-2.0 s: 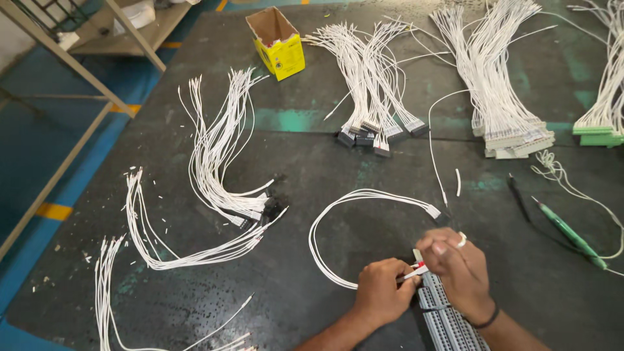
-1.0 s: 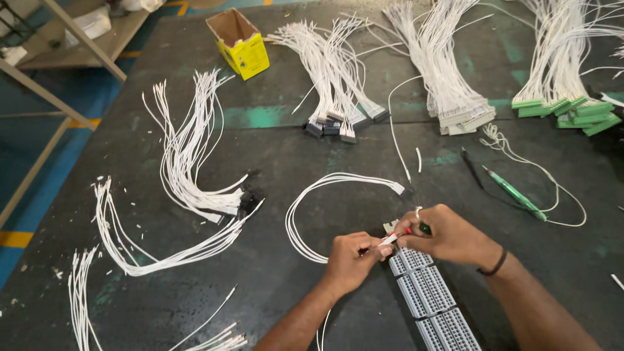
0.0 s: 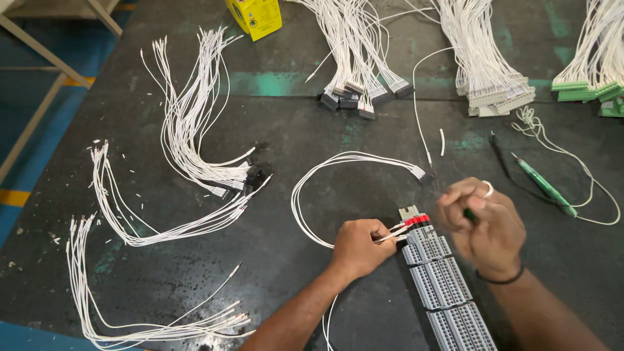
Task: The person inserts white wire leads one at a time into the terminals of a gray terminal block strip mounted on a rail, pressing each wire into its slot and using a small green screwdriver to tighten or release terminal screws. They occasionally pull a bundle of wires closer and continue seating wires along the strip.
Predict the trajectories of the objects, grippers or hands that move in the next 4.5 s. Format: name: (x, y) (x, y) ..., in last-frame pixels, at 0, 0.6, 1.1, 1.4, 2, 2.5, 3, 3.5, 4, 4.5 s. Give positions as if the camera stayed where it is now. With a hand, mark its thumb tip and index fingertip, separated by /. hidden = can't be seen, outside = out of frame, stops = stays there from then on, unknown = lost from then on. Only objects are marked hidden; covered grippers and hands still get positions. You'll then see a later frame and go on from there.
small green screwdriver: (470, 214) (450, 215) hidden hidden hidden (445, 208) (440, 218) (456, 223) hidden hidden
left hand: (391, 240)/(386, 238) (393, 240)/(388, 239) (397, 241)/(391, 239) (400, 241)/(396, 239) (399, 233)/(397, 229) (396, 225)/(394, 223) (397, 236)/(392, 234) (398, 250)/(391, 247) stops
right hand: (477, 199)/(446, 202) (450, 200)/(431, 202) (432, 202)/(412, 204) (437, 207)/(421, 208) (476, 206)/(456, 202) (417, 217)/(414, 213) (415, 231)/(425, 225) (463, 212)/(439, 212) (448, 215)/(424, 215) (437, 221)/(418, 223)

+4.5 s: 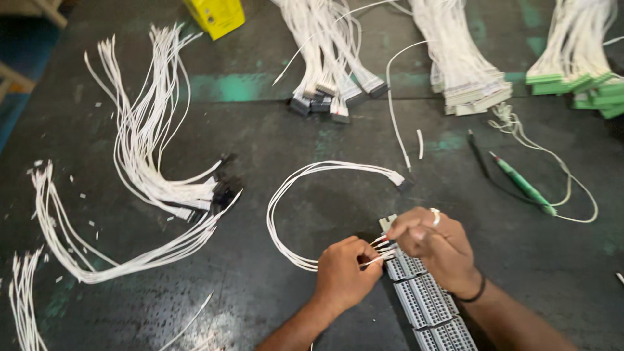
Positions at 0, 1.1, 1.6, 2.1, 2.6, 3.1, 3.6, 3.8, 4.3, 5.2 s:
small green screwdriver: hidden hidden hidden hidden (413, 241) (446, 232) (424, 235) hidden hidden hidden
white wire harness with narrow black connector: (278, 193) (270, 205) (266, 210) (261, 215) (271, 198) (270, 200) (273, 196) stops
left hand: (379, 261)/(373, 260) (385, 253)/(381, 247) unknown
right hand: (418, 233)/(398, 235) (439, 214)/(426, 223) (321, 226)/(329, 225) unknown

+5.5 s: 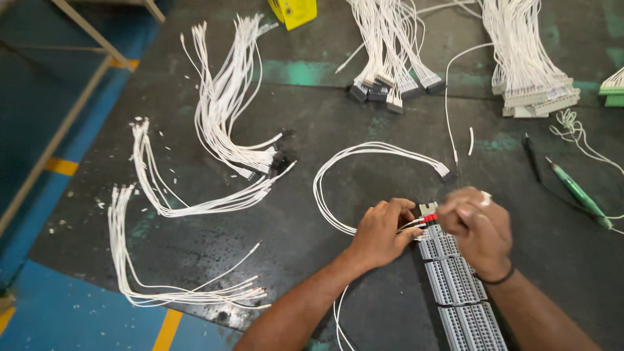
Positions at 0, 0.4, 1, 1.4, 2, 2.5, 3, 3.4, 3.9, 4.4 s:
small green screwdriver: hidden hidden hidden (548, 265) (545, 265) (527, 252) stops
white wire harness with wide black connector: hidden hidden hidden (383, 57) (491, 82) outside (394, 251) (364, 274) (389, 300) (383, 298)
left hand: (421, 233)/(411, 208) (416, 231)/(410, 206) (387, 108)/(371, 99) (388, 62)/(364, 71) unknown
right hand: (471, 212)/(453, 220) (445, 245)/(461, 213) (468, 223)/(470, 203) (473, 217)/(468, 205) (470, 216)/(468, 202) (469, 249)/(482, 217) (527, 304)/(475, 306) (463, 261)/(434, 288) (457, 231)/(445, 208) (451, 234)/(441, 210)

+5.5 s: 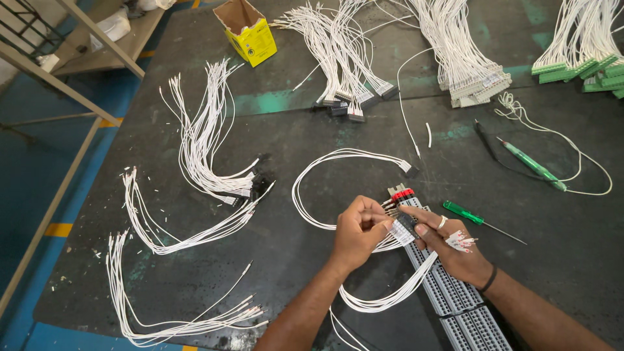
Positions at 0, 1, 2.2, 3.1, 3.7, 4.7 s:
white wire harness with wide black connector: (369, 306) (368, 309) (367, 313) (367, 314) (385, 257) (322, 229)
left hand: (389, 222)/(381, 214) (403, 237)/(387, 215) (399, 241)/(389, 217) (406, 245)/(394, 216) (396, 230)/(380, 208) (423, 256)/(411, 254)
right hand: (417, 229)/(403, 209) (414, 232)/(401, 212) (412, 234)/(399, 213) (412, 234)/(397, 213) (440, 206)/(424, 190) (456, 221)/(418, 205)

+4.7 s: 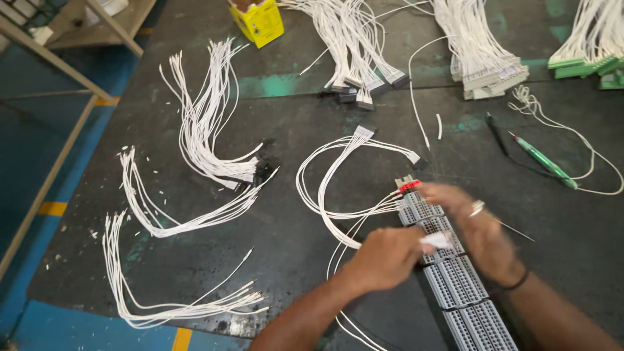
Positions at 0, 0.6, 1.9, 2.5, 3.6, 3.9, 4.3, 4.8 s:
small green screwdriver: (507, 226) (507, 226) (507, 226) (477, 193) (457, 201) (458, 202) (473, 203) (465, 206)
white wire harness with wide black connector: (327, 217) (318, 199) (319, 199) (327, 201) stops
left hand: (429, 248)/(416, 246) (411, 226)/(412, 222) (408, 229)/(407, 220) (410, 249)/(402, 241) (409, 247)/(399, 241) (410, 248)/(401, 240) stops
right hand: (468, 214)/(427, 196) (420, 236)/(412, 215) (429, 228)/(426, 222) (472, 199)/(475, 167) (449, 222)/(464, 183) (447, 223)/(461, 182) (459, 224)/(477, 180) (446, 228)/(456, 186)

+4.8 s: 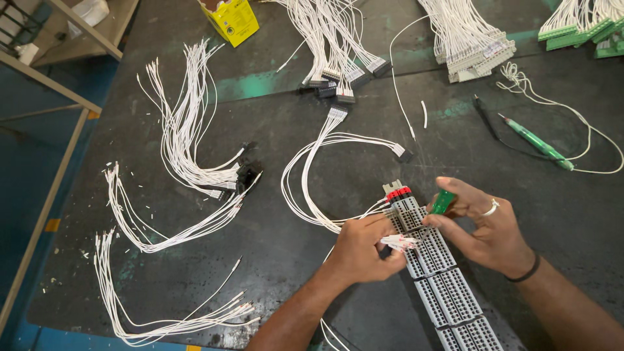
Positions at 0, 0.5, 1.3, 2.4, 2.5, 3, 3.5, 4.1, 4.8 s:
small green screwdriver: (439, 209) (435, 214) (415, 238) (491, 204) (493, 180) (432, 217) (450, 200) (434, 223) (429, 226)
left hand: (399, 251)/(392, 240) (404, 254)/(398, 245) (416, 261)/(412, 244) (411, 253)/(406, 242) (400, 242)/(402, 231) (399, 242)/(395, 234) (409, 265)/(406, 248) (414, 262)/(411, 247) (413, 260)/(410, 247)
right hand: (434, 223)/(440, 178) (430, 226)/(435, 189) (429, 249)/(421, 210) (468, 208)/(475, 186) (481, 199)/(487, 171) (428, 245)/(428, 235) (448, 215)/(437, 188) (433, 237)/(432, 197) (429, 239)/(424, 205)

